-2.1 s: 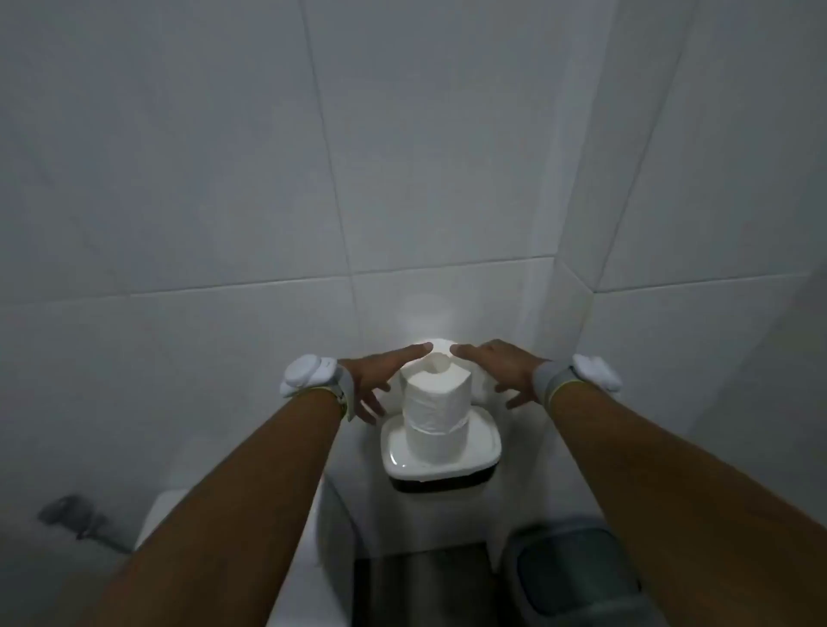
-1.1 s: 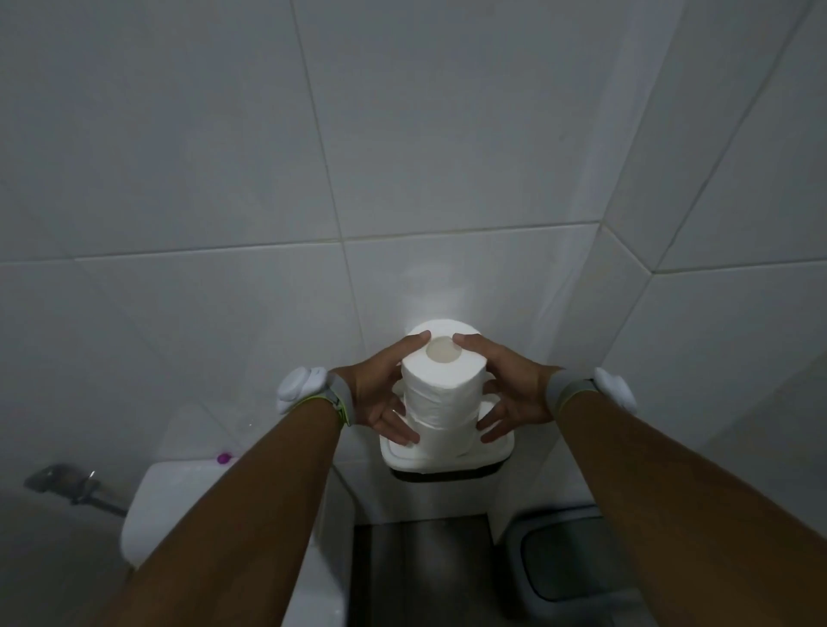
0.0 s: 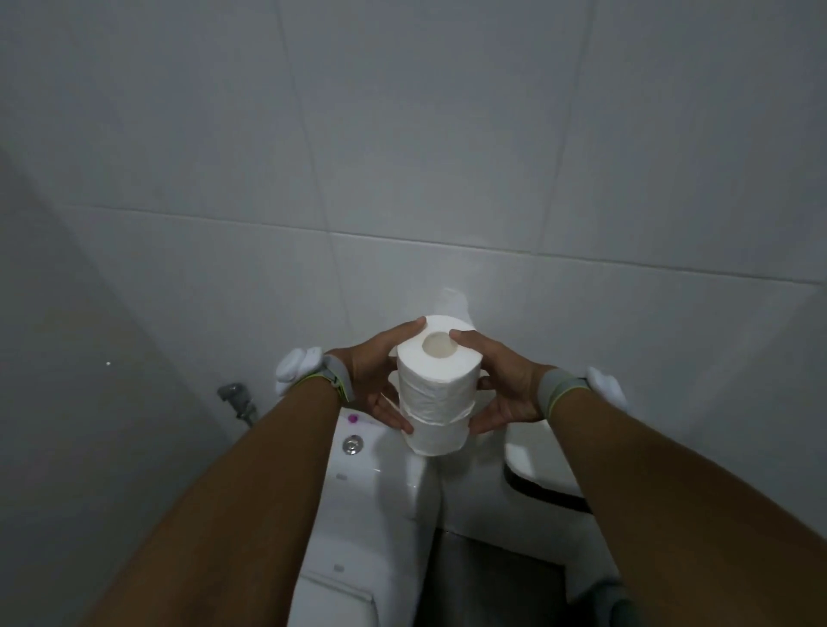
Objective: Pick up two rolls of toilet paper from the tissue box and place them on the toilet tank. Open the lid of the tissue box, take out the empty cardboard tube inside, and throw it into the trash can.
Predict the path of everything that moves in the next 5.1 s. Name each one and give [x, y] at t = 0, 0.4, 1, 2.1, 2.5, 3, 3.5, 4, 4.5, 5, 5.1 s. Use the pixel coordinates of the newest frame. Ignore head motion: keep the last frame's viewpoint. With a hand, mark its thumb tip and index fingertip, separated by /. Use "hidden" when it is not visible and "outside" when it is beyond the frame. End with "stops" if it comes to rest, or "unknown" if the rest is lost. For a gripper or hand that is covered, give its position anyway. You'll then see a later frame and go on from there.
white toilet paper roll: [439, 365] [331, 377] [281, 392] [289, 389] [292, 388] stops
white toilet paper roll: [437, 430] [338, 433] [292, 439] [305, 436] [311, 431] stops
left hand: [425, 324]/[429, 368] [321, 341]/[332, 377] [274, 382]/[281, 395] [284, 379]/[298, 395] [285, 384]/[295, 399] [292, 384]/[295, 401] [294, 376]/[299, 393] [288, 349]/[288, 378] [328, 312]/[318, 332] [502, 306]/[475, 325] [518, 316]/[492, 333]
right hand: [445, 339]/[448, 356] [330, 349]/[347, 374] [275, 368]/[298, 393] [285, 372]/[291, 375] [295, 368]/[289, 366] [310, 362]/[299, 361] [318, 371]/[311, 375] [326, 364]/[319, 379] [393, 328]/[384, 345] [590, 324]/[573, 343] [610, 331]/[592, 350]

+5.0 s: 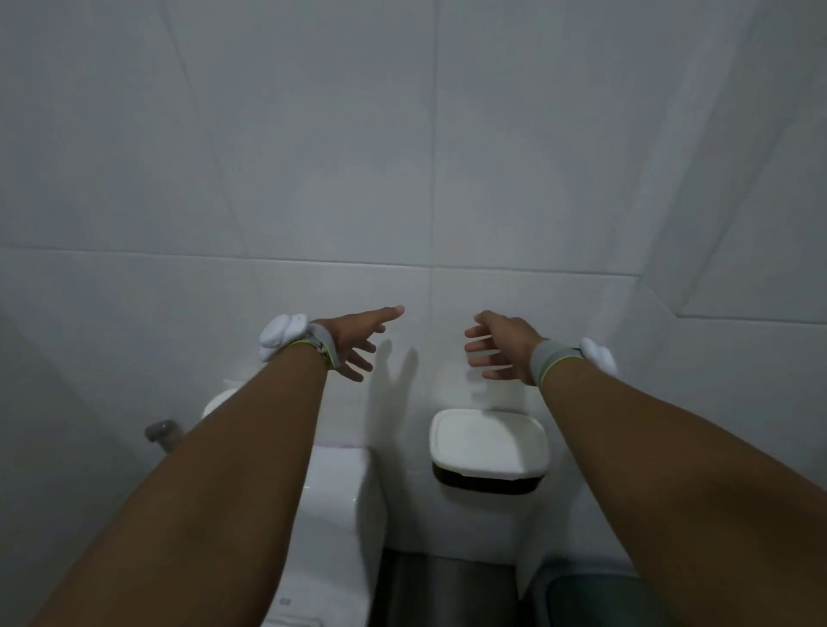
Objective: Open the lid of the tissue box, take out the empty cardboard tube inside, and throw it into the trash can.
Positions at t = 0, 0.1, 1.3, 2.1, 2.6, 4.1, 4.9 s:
white tissue box lid: [488, 442] [488, 442] [488, 448] [485, 441] [487, 435] [332, 459] [329, 467]
left hand: [404, 311]/[389, 332] [418, 319]/[404, 337] [452, 432]/[443, 431] [440, 425]/[433, 423] [442, 418]/[437, 417] [308, 430]/[294, 441] [315, 445]/[295, 442]
right hand: [477, 320]/[467, 338] [493, 324]/[482, 342] [537, 436]/[546, 447] [541, 435]/[546, 442] [542, 439]/[545, 441] [359, 449]/[371, 458] [350, 463]/[364, 475]

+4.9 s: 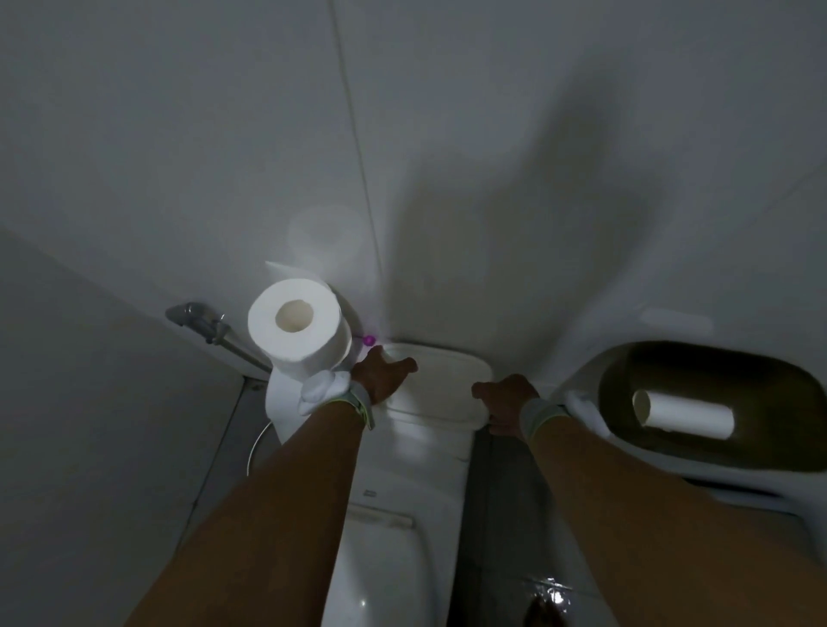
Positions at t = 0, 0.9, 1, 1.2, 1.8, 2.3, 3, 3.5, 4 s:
white tissue box lid: [430, 385] [451, 401] stops
empty cardboard tube: [684, 414] [684, 414] [684, 414] [684, 414] [684, 414] [684, 414] [696, 420] [740, 417] outside
left hand: [415, 363]/[378, 347] [484, 336]/[437, 322] [527, 328]/[470, 316] [601, 327]/[546, 321] outside/[742, 333] [806, 395]/[709, 392] [720, 393]/[679, 402] [777, 386]/[708, 386] outside/[816, 424]
right hand: [467, 390]/[480, 400] [542, 354]/[552, 371] [590, 349]/[595, 362] [690, 349]/[682, 362] outside outside [748, 401]/[734, 415] [813, 406]/[808, 423] outside

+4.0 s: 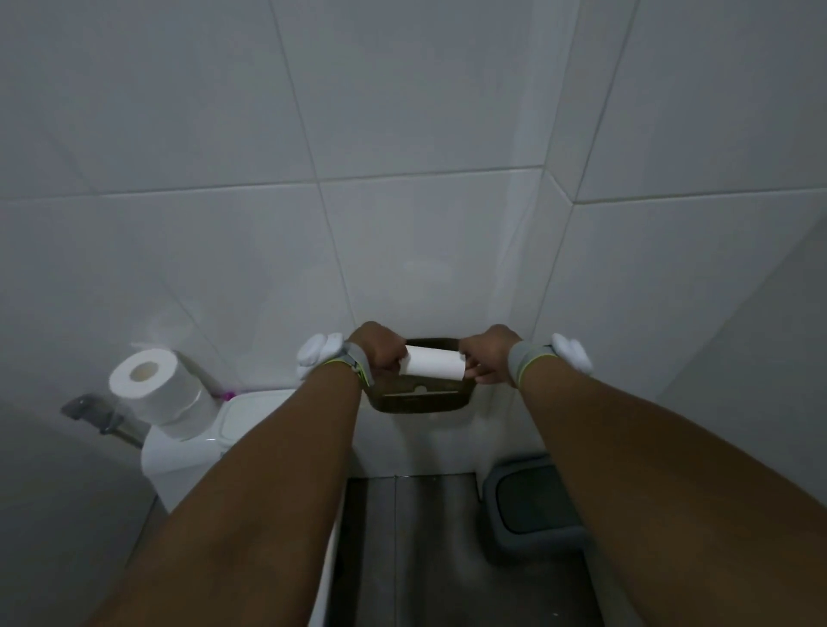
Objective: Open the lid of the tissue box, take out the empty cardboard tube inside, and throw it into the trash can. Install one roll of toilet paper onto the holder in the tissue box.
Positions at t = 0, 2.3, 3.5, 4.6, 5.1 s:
empty cardboard tube: [433, 363] [528, 514] hidden hidden hidden
dark green trash can swing lid: [541, 499] [573, 498] [558, 496] [547, 498] [547, 498]
left hand: [399, 350]/[403, 350] [539, 508]/[523, 518] [540, 500]/[531, 501] [538, 467]/[523, 473] [477, 381]/[455, 366]
right hand: [460, 352]/[461, 359] [557, 521]/[564, 506] [567, 517]/[565, 503] [562, 474]/[573, 465] [531, 384]/[540, 364]

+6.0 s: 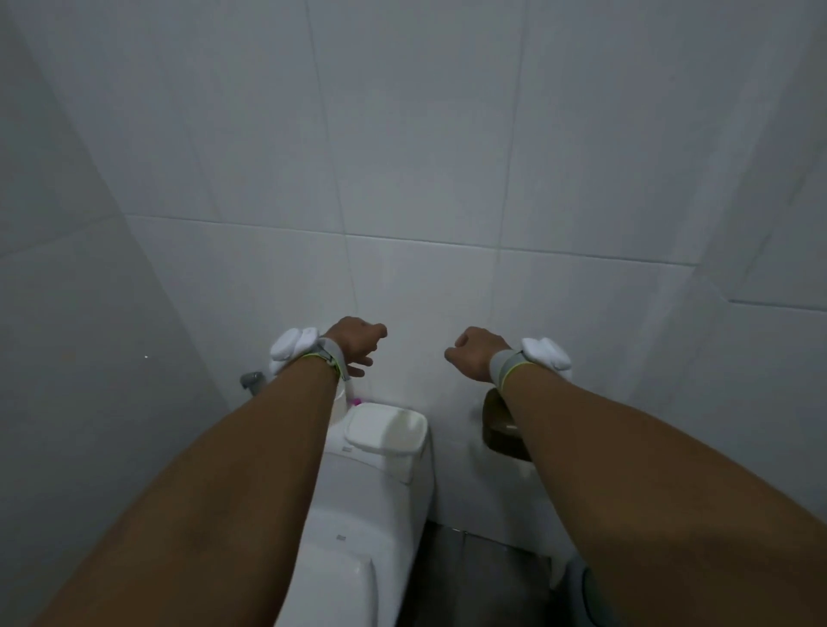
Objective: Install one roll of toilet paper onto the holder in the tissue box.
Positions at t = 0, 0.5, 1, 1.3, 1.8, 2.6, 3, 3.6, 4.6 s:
white toilet paper roll: [317, 371] [317, 371] [317, 371] [317, 371] [317, 363] [329, 353] [374, 339] [506, 342] [534, 379]
left hand: [385, 331]/[380, 339] [348, 332]/[345, 341] [303, 334]/[299, 340] [301, 348]/[291, 349] [309, 358]/[302, 359] [317, 348]/[314, 353] [357, 334]/[356, 336] [481, 330]/[480, 335] [525, 345]/[510, 367]
right hand: [447, 351]/[462, 347] [398, 345]/[415, 343] [355, 342]/[367, 349] [336, 347]/[347, 345] [324, 358]/[329, 362] [332, 335]/[337, 337] [389, 318]/[387, 326] [519, 325]/[514, 322] [551, 354]/[557, 364]

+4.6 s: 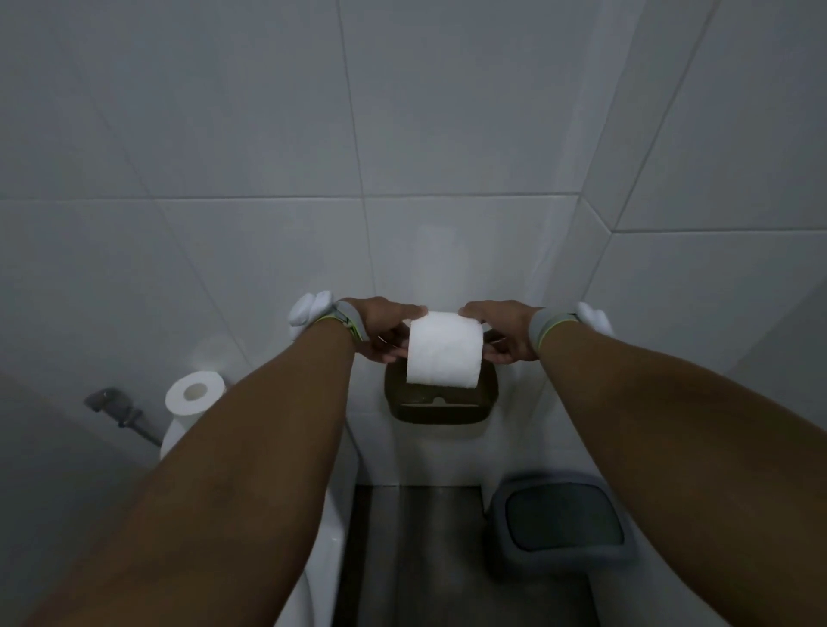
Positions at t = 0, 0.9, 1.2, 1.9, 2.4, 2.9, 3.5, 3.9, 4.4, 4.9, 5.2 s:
white toilet paper roll: [445, 349] [454, 340] [448, 347] [449, 350] [445, 351] [446, 356] [446, 350] [446, 357] [447, 365] stops
left hand: [429, 309]/[415, 339] [440, 310]/[429, 326] [437, 312]/[422, 338] [437, 316]/[421, 339] [432, 315]/[418, 341] [434, 321]/[419, 345] [433, 323]/[422, 337] [431, 334]/[422, 345] [433, 344]/[424, 356] [434, 343]/[422, 357] [432, 337]/[417, 353]
right hand: [460, 314]/[470, 325] [471, 313]/[479, 327] [465, 318]/[474, 332] [464, 317]/[476, 336] [460, 320]/[471, 338] [460, 325]/[470, 341] [459, 320]/[469, 331] [459, 325]/[471, 337] [459, 336]/[471, 347] [462, 343]/[473, 350] [464, 340]/[474, 345]

